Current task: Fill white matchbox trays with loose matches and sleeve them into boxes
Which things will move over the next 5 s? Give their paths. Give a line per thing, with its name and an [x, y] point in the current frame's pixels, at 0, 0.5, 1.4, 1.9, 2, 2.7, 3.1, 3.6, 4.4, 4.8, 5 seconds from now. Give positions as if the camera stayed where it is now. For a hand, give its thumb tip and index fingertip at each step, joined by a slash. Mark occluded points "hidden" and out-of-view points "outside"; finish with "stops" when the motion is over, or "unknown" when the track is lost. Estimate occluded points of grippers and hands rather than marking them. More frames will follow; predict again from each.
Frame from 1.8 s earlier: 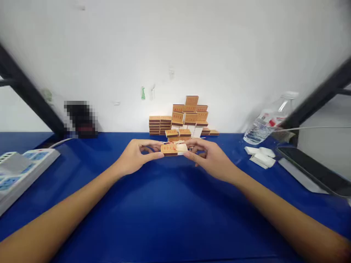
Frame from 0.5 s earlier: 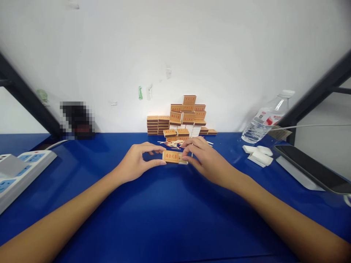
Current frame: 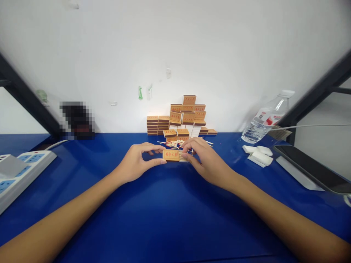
orange matchbox sleeve: [171, 155] [170, 153] [171, 151] [154, 121] [154, 114] [162, 113] stops
white matchbox tray: [262, 158] [262, 158] [262, 158] [262, 158] [262, 158] [262, 158] [262, 158] [261, 156] [177, 175] stops
left hand: [166, 161]/[166, 150] [165, 159]/[166, 149] [166, 155]/[164, 145] [152, 127]/[149, 121] [151, 119]/[149, 114] [159, 116]/[157, 112] [161, 123]/[160, 126] [158, 154]/[159, 153] [177, 190]/[177, 168] [174, 183]/[174, 173] [174, 182]/[174, 171]
right hand: [185, 154]/[184, 155] [188, 151]/[188, 155] [176, 164]/[167, 148] [180, 162]/[175, 152] [181, 161]/[176, 153] [182, 160]/[177, 157] [196, 144]/[198, 147] [254, 154]/[261, 149] [182, 176]/[179, 166] [201, 149]/[202, 148] [201, 150]/[204, 152]

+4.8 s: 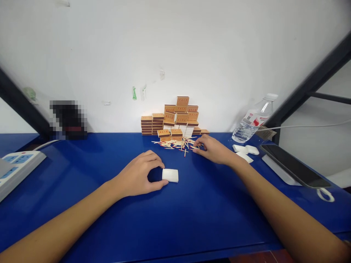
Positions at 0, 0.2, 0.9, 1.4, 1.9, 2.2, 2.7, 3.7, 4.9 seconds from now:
white matchbox tray: [171, 175] [171, 176] [171, 174] [172, 174] [171, 172] [170, 163] [170, 165] [169, 167] [170, 169]
small bunch of red-tipped matches: hidden [193, 150] [173, 173] [171, 177] [171, 174] [170, 165] [170, 167] hidden hidden
red-tipped match: hidden hidden hidden hidden hidden hidden [186, 155] [170, 167] [171, 169]
left hand: [167, 182]/[167, 173] [166, 182]/[167, 171] [168, 181]/[168, 173] [169, 180]/[168, 172] [169, 179]/[168, 171] [167, 169]/[166, 161] [167, 172]/[166, 161] [167, 173]/[167, 166] [168, 175]/[168, 167]
right hand: [194, 149]/[195, 148] [194, 150]/[197, 152] [176, 171]/[176, 175] [177, 173]/[177, 175] [178, 170]/[178, 174] [193, 149]/[193, 152] [188, 153]/[189, 155] [174, 169]/[172, 169] [176, 162]/[176, 165]

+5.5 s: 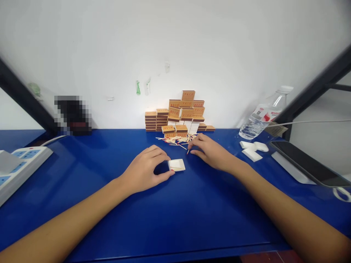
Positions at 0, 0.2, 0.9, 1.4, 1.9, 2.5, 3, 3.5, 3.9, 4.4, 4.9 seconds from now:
red-tipped match: [189, 150] [190, 153] [181, 149] hidden hidden hidden hidden hidden hidden hidden hidden
small bunch of red-tipped matches: hidden hidden hidden hidden hidden [203, 140] [202, 147] [200, 143] [179, 157] [178, 164] [177, 163]
right hand: [193, 149]/[190, 149] [192, 151]/[194, 154] [186, 148]/[189, 150] [198, 140]/[198, 143] [204, 144]/[211, 149] [204, 140]/[207, 143] [204, 147]/[207, 151] [204, 142]/[207, 147] [183, 158]/[184, 162] [181, 164]/[183, 167] [180, 164]/[180, 163]

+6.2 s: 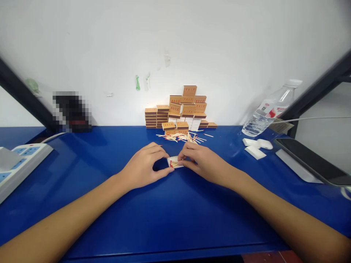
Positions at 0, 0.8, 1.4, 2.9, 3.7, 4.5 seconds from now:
white matchbox tray: [175, 162] [174, 156] [179, 170] [172, 155] [176, 156] [177, 161]
red-tipped match: hidden [201, 139] [183, 149] hidden hidden hidden
left hand: [174, 169]/[171, 161] [171, 163]/[169, 157] [176, 176]/[176, 168] [170, 161]/[168, 155] [172, 163]/[172, 155] [173, 168]/[173, 160]
right hand: [181, 161]/[180, 163] [205, 138]/[207, 142] [188, 149]/[192, 153] [184, 141]/[182, 142] [195, 135]/[194, 136] [200, 146]/[202, 148]

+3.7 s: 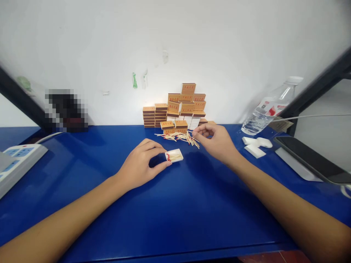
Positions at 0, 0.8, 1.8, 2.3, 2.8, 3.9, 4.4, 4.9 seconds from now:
white matchbox tray: [174, 156] [175, 161] stops
small bunch of red-tipped matches: hidden [194, 144] [196, 148] [195, 150] [184, 152] [175, 161] [175, 162] hidden
left hand: [170, 163]/[170, 155] [171, 168]/[171, 161] [170, 168]/[171, 160] [170, 167]/[170, 160] [170, 168]/[170, 160] [172, 169]/[172, 161] stops
right hand: [193, 134]/[193, 136] [198, 145]/[201, 147] [199, 148]/[200, 150] [199, 149]/[202, 154] [187, 151]/[189, 155] [180, 160]/[180, 163] [179, 159]/[177, 163] [195, 137]/[201, 143]

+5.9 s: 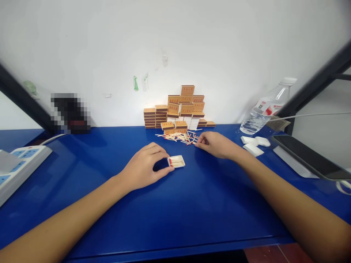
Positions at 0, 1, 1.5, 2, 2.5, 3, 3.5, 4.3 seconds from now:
small bunch of red-tipped matches: [191, 143] [188, 148] [176, 162] hidden hidden hidden hidden hidden
red-tipped match: hidden hidden hidden [190, 147] [188, 149] [176, 162] hidden hidden
right hand: [196, 144]/[199, 146] [190, 147]/[195, 151] [182, 161]/[182, 163] [190, 143]/[193, 147] [191, 148]/[193, 151] [185, 148]/[186, 151] [185, 144]/[184, 144] [182, 144]/[177, 147]

